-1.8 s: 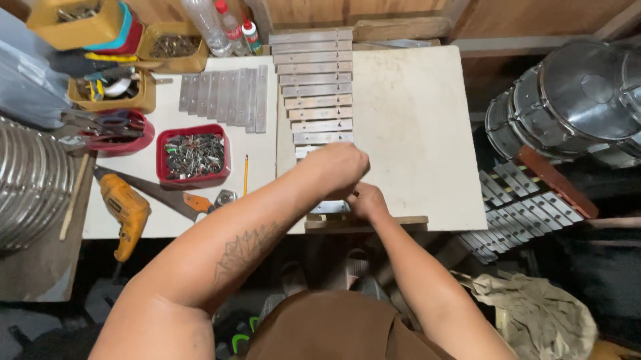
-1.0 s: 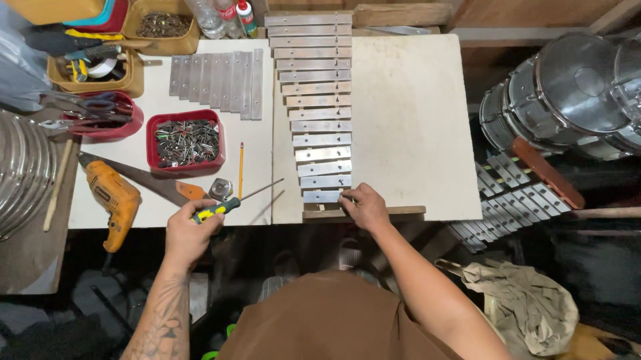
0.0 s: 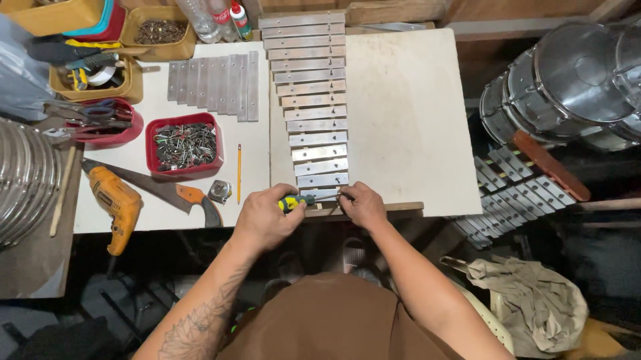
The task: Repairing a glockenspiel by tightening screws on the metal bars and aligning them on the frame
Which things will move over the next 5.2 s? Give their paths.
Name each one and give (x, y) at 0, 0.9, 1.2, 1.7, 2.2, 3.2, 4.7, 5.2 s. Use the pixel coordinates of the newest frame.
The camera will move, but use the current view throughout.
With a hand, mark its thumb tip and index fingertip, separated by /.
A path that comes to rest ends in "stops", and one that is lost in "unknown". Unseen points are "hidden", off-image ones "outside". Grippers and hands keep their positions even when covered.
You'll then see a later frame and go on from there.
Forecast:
green and yellow screwdriver: (302, 201) hidden hidden hidden hidden hidden (173, 157) (166, 157)
left hand: (304, 206)/(295, 196) (349, 188)/(336, 192) (349, 193)/(339, 196) (346, 185)/(344, 186) (345, 178)/(339, 169) (345, 185)/(342, 188) (196, 170)/(168, 157) (302, 227)/(301, 210)
right hand: (341, 198)/(340, 191) (346, 203)/(350, 197) (344, 203)/(349, 197) (341, 204)/(346, 193) (346, 206)/(349, 198) (337, 209)/(348, 194) (367, 214)/(371, 203) (376, 220)/(377, 203)

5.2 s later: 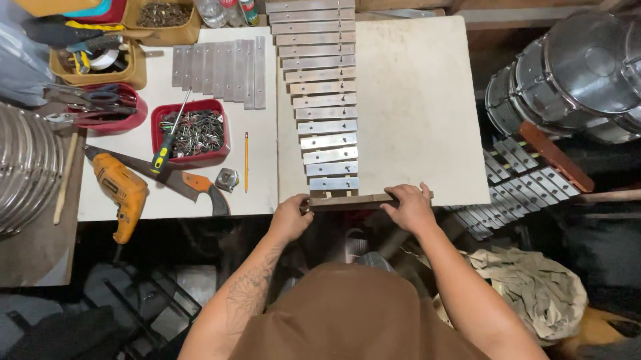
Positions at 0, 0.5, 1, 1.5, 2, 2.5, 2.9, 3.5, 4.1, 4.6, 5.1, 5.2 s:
left hand: (311, 214)/(310, 197) (313, 214)/(306, 193) (317, 213)/(313, 195) (314, 208)/(315, 197) (313, 210)/(313, 199) (311, 211)/(311, 198) (311, 211)/(308, 197) (330, 207)/(325, 195) stops
right hand: (384, 207)/(385, 190) (375, 206)/(374, 185) (366, 210)/(363, 188) (370, 207)/(366, 193) (371, 203)/(367, 196) (375, 206)/(373, 191) (379, 205)/(377, 188) (334, 206)/(335, 193) stops

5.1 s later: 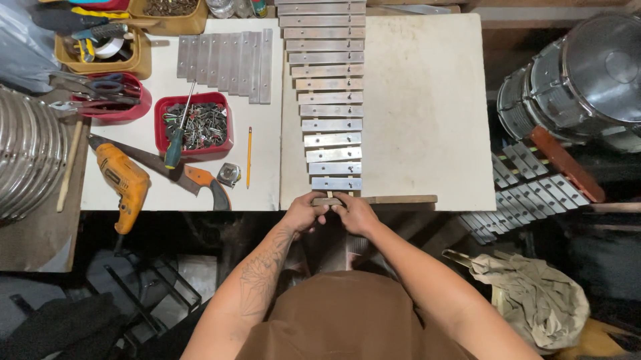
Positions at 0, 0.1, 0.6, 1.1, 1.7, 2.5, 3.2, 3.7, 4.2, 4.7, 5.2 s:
cream plastic chair: hidden hidden hidden hidden hidden hidden (452, 298) (442, 327) (422, 340) (446, 306) (446, 306)
left hand: (327, 207)/(325, 195) (327, 207)/(325, 195) (328, 208)/(326, 197) (330, 208)/(325, 199) (329, 208)/(325, 200) (304, 217)/(299, 208) (242, 200)/(242, 194) (243, 269)/(237, 268) (246, 265)/(243, 265) (276, 242)/(272, 235) (313, 206)/(306, 198)
right hand: (336, 205)/(334, 193) (336, 206)/(334, 193) (335, 205)/(335, 193) (335, 206)/(335, 194) (329, 209)/(333, 198) (345, 231)/(344, 205) (379, 253)/(388, 247) (394, 320)/(403, 313) (396, 268)/(407, 260) (422, 212)/(437, 196) (421, 204)/(422, 192)

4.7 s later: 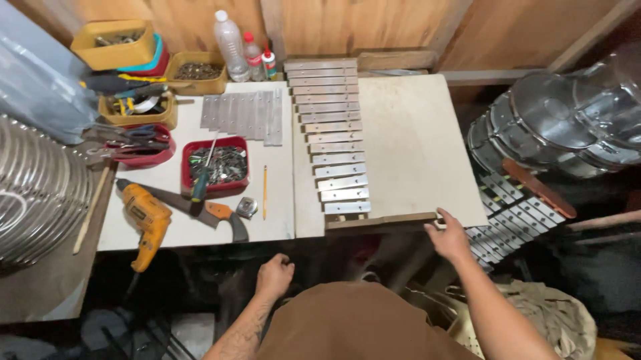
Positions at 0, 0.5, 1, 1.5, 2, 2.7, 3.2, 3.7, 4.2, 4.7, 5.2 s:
cream plastic chair: (456, 320) (456, 320) (456, 320) (456, 320) (456, 320) (456, 320) (456, 320) (456, 320) (496, 318) (472, 314) (476, 299)
left hand: (293, 265)/(288, 261) (328, 226)/(320, 220) (326, 226)/(317, 219) (326, 226)/(319, 224) (323, 229)/(315, 225) (329, 243)/(329, 216) (331, 228)/(324, 219) (324, 226)/(318, 220) (282, 311)/(280, 318) (309, 287)/(297, 289) (316, 300)/(310, 301)
right hand: (428, 224)/(438, 209) (427, 215)/(426, 205) (426, 215)/(424, 204) (424, 214)/(426, 203) (425, 215)/(429, 200) (421, 236)/(430, 208) (412, 219)/(418, 205) (412, 217)/(418, 204) (419, 297)/(421, 287) (443, 286)/(444, 282) (444, 280)/(447, 274)

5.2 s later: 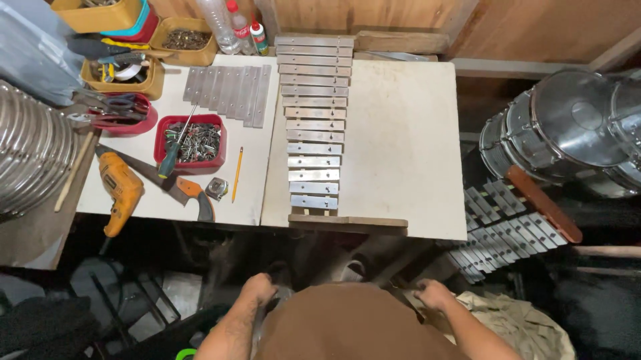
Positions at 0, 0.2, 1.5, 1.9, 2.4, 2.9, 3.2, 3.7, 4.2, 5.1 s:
left hand: (275, 289)/(270, 289) (263, 300)/(259, 301) (278, 165)/(288, 180) (282, 161)/(290, 174) (282, 171)/(285, 182) (284, 173)/(286, 182) (283, 172)/(285, 179) (281, 169)/(283, 175) (283, 169)/(286, 174) (287, 202)/(283, 193)
right hand: (411, 292)/(417, 286) (427, 300)/(431, 297) (343, 174)/(345, 183) (337, 162)/(335, 171) (344, 169)/(340, 180) (343, 169)/(339, 180) (345, 167)/(340, 177) (345, 165)/(341, 175) (344, 166)/(339, 175) (335, 196)/(338, 190)

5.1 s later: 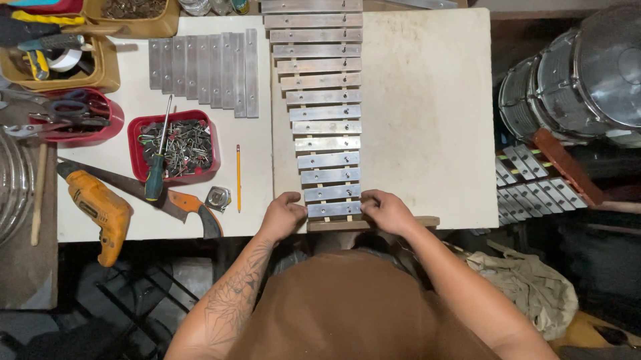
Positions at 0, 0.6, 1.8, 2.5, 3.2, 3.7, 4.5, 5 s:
left hand: (306, 213)/(298, 198) (308, 213)/(300, 198) (311, 213)/(303, 198) (306, 213)/(300, 200) (308, 234)/(309, 220) (293, 211)/(296, 205) (306, 196)/(306, 197) (305, 194)/(307, 195)
right hand: (363, 208)/(362, 196) (363, 209)/(363, 197) (365, 210)/(364, 196) (367, 211)/(371, 192) (339, 235)/(337, 219) (358, 226)/(359, 225) (361, 191)/(361, 189) (361, 192)/(361, 190)

